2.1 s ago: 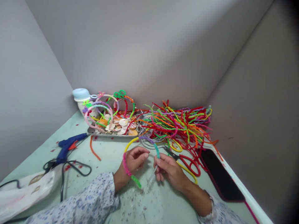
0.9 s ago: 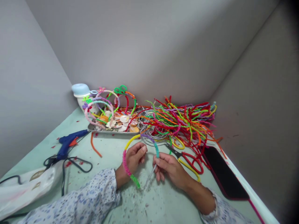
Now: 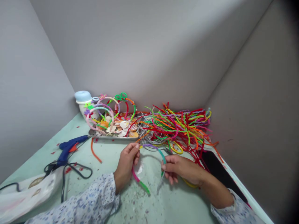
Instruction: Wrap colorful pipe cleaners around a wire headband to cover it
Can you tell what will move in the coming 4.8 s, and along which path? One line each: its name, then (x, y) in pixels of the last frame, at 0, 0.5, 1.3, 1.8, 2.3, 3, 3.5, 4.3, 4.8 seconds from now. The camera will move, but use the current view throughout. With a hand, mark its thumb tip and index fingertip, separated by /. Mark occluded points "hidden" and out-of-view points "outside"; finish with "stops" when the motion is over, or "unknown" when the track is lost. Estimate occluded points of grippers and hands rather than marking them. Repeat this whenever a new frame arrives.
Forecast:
left hand: (140, 145)/(140, 149) (140, 145)/(140, 150) (146, 149)/(146, 148) (144, 150)/(146, 147) (144, 149)/(146, 148) (143, 148)/(146, 147) (141, 146)/(145, 146) (144, 148)/(145, 146) (144, 148)/(145, 146)
right hand: (161, 166)/(165, 170) (162, 169)/(166, 171) (173, 126)/(172, 127) (174, 116)/(174, 113) (173, 120)/(173, 119) (176, 120)/(176, 119) (180, 120)/(179, 121) (181, 121)/(178, 121) (173, 120)/(174, 122)

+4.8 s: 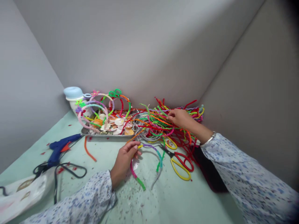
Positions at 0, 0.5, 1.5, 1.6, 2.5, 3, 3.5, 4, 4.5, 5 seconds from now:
long light green pipe cleaner: hidden (178, 111) (186, 94) (186, 95) (186, 96) (199, 91) (212, 79) (216, 71) (183, 126) (162, 148)
right hand: (168, 117)/(169, 119) (178, 104)/(178, 107) (192, 85)/(194, 85) (190, 85)/(193, 86) (188, 84)/(184, 86) (200, 76)/(196, 79) (217, 69)/(213, 69) (222, 65)/(216, 63) (183, 108)/(179, 110) (159, 138)/(156, 143)

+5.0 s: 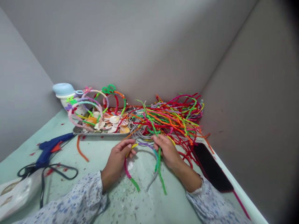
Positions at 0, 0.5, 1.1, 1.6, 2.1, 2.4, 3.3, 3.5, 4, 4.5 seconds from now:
wire headband partly wrapped in multicolored pipe cleaners: (139, 144) (137, 144) (147, 129) (147, 127) (143, 127) (140, 130) (140, 136) (139, 137) (142, 129) (144, 127)
long light green pipe cleaner: (159, 146) (156, 157) (164, 147) (164, 145) (160, 149) (164, 148) (148, 194) (146, 194) (149, 191) (148, 192)
left hand: (133, 145)/(135, 141) (132, 143)/(133, 139) (131, 150)/(129, 143) (146, 169)/(152, 161) (146, 165)/(150, 161) (139, 159)/(144, 156) (139, 159)/(143, 156) (140, 159)/(143, 157) (141, 158)/(143, 154) (141, 155)/(141, 154)
right hand: (155, 136)/(152, 140) (148, 144)/(148, 146) (162, 134)/(161, 134) (162, 134)/(162, 134) (157, 139)/(156, 138) (164, 134)/(160, 145) (143, 193)/(131, 200) (152, 149)/(145, 154) (150, 150)/(148, 153) (148, 153)/(148, 154)

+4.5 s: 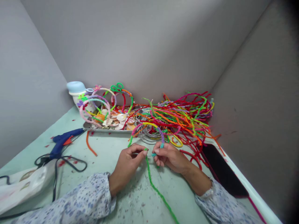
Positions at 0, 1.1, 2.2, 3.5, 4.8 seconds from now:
left hand: (148, 151)/(148, 151) (147, 151)/(148, 156) (147, 154)/(152, 155) (146, 154)/(150, 152) (144, 153)/(147, 145)

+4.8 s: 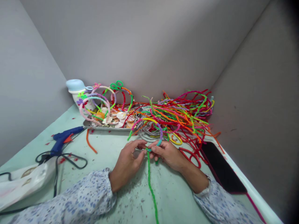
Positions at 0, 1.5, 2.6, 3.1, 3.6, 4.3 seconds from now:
long light green pipe cleaner: (151, 189) (126, 190) (161, 182) (154, 157) (114, 124) (128, 120)
left hand: (144, 151)/(146, 143) (145, 153)/(149, 156) (146, 152)/(147, 154) (146, 151)/(147, 152) stops

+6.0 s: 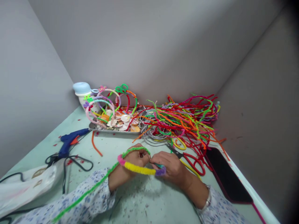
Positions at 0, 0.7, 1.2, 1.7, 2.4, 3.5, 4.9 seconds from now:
wire headband partly wrapped in multicolored pipe cleaners: (140, 170) (149, 131) (152, 122) (153, 121) (156, 125) (156, 125) (158, 128)
long light green pipe cleaner: (105, 177) (114, 148) (125, 135) (131, 126) (133, 127) (135, 127) (142, 133)
left hand: (147, 155)/(148, 160) (148, 157)/(150, 158) (149, 155)/(152, 156) (150, 154)/(152, 156) (151, 156)/(153, 158) (150, 155)/(153, 157) (154, 159)/(157, 164)
right hand: (154, 165)/(149, 165) (154, 156)/(153, 155) (154, 153)/(153, 151) (155, 154)/(154, 151) (157, 158)/(153, 150) (155, 158)/(154, 152) (157, 158)/(159, 157)

